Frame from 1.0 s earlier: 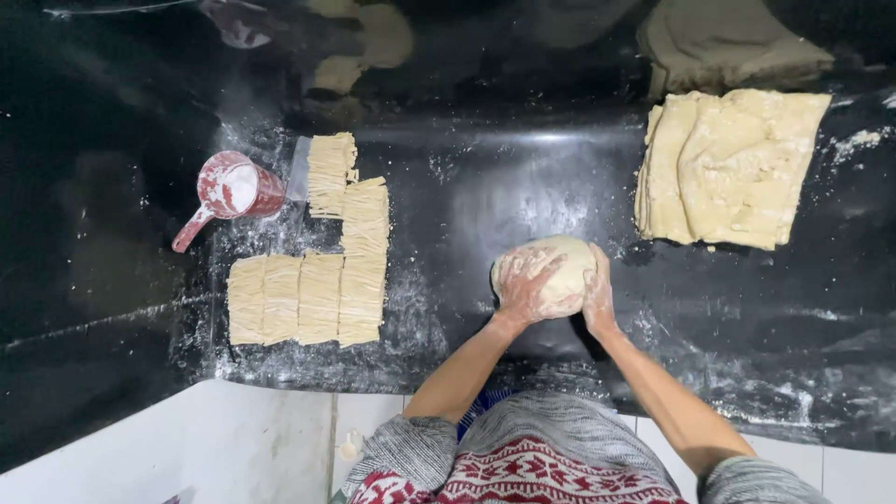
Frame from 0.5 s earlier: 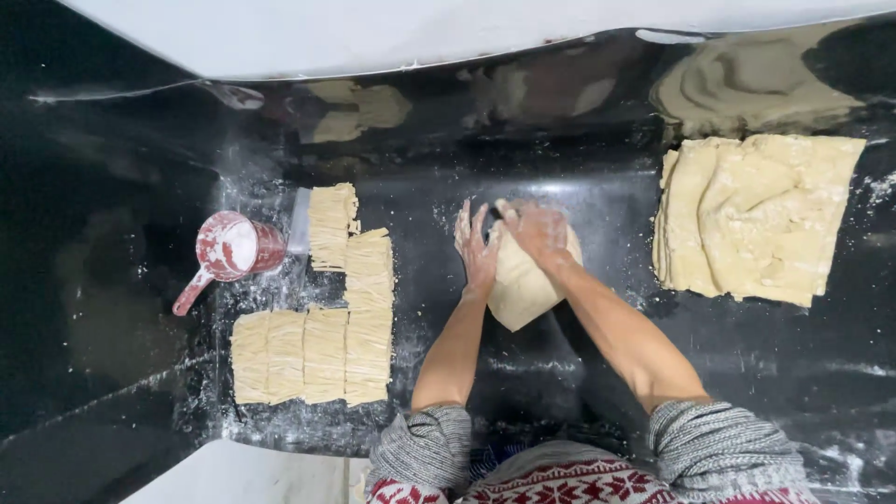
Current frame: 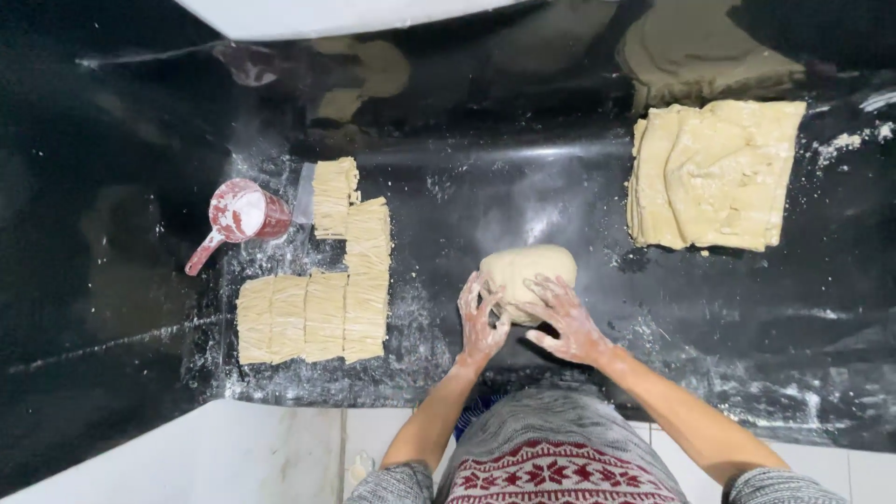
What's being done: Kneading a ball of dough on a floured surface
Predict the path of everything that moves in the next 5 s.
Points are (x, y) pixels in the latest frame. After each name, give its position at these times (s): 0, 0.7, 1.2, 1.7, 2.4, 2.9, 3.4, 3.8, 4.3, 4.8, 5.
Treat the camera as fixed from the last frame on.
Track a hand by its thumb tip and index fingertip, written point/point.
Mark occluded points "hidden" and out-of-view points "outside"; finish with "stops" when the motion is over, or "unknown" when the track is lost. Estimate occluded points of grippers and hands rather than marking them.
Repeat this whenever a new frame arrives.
ball of pale dough: (528, 281) (518, 240) (494, 280) (539, 288) (504, 262) (546, 307) (515, 268) (505, 297) (498, 250) (485, 229) (487, 260)
left hand: (509, 315)/(504, 292) (506, 196)/(497, 174) (451, 283)/(455, 275) (542, 280)/(530, 258) (471, 239)/(479, 225) (576, 346)/(572, 305) (511, 250)/(507, 221) (542, 346)/(516, 292) (499, 233)/(483, 205) (462, 216)/(453, 205) (469, 268)/(454, 239)
right hand: (525, 334)/(522, 306) (515, 199)/(535, 180) (482, 331)/(478, 299) (578, 299)/(579, 269) (488, 251)/(491, 220) (606, 276)/(598, 285) (512, 229)/(522, 231) (526, 322)/(526, 284) (480, 295)/(540, 241) (480, 229)/(509, 188) (490, 298)/(515, 252)

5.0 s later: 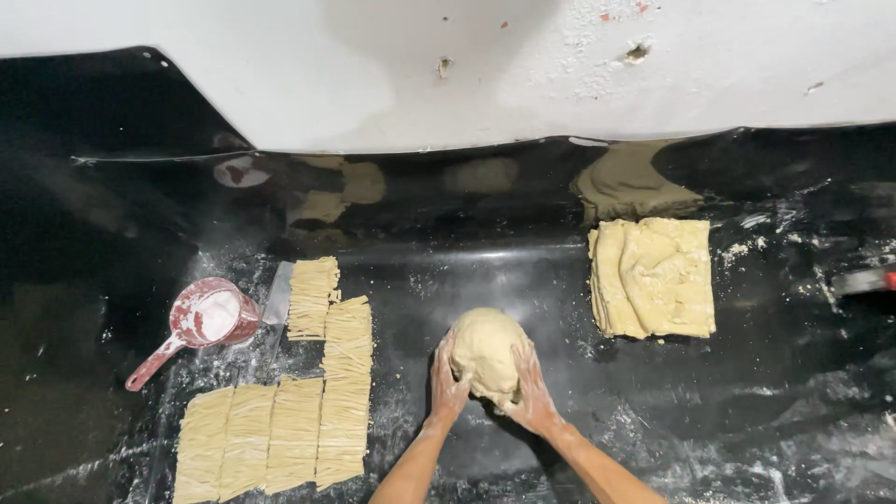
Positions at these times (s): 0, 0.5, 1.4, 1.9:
ball of pale dough: (487, 354) (491, 343) (501, 382) (500, 367)
left hand: (469, 363)/(452, 334) (510, 343)/(476, 303) (512, 450)/(499, 421) (507, 345)/(492, 321)
right hand: (493, 393)/(515, 346) (504, 410)/(535, 354) (541, 429)/(533, 402) (508, 334)/(520, 330)

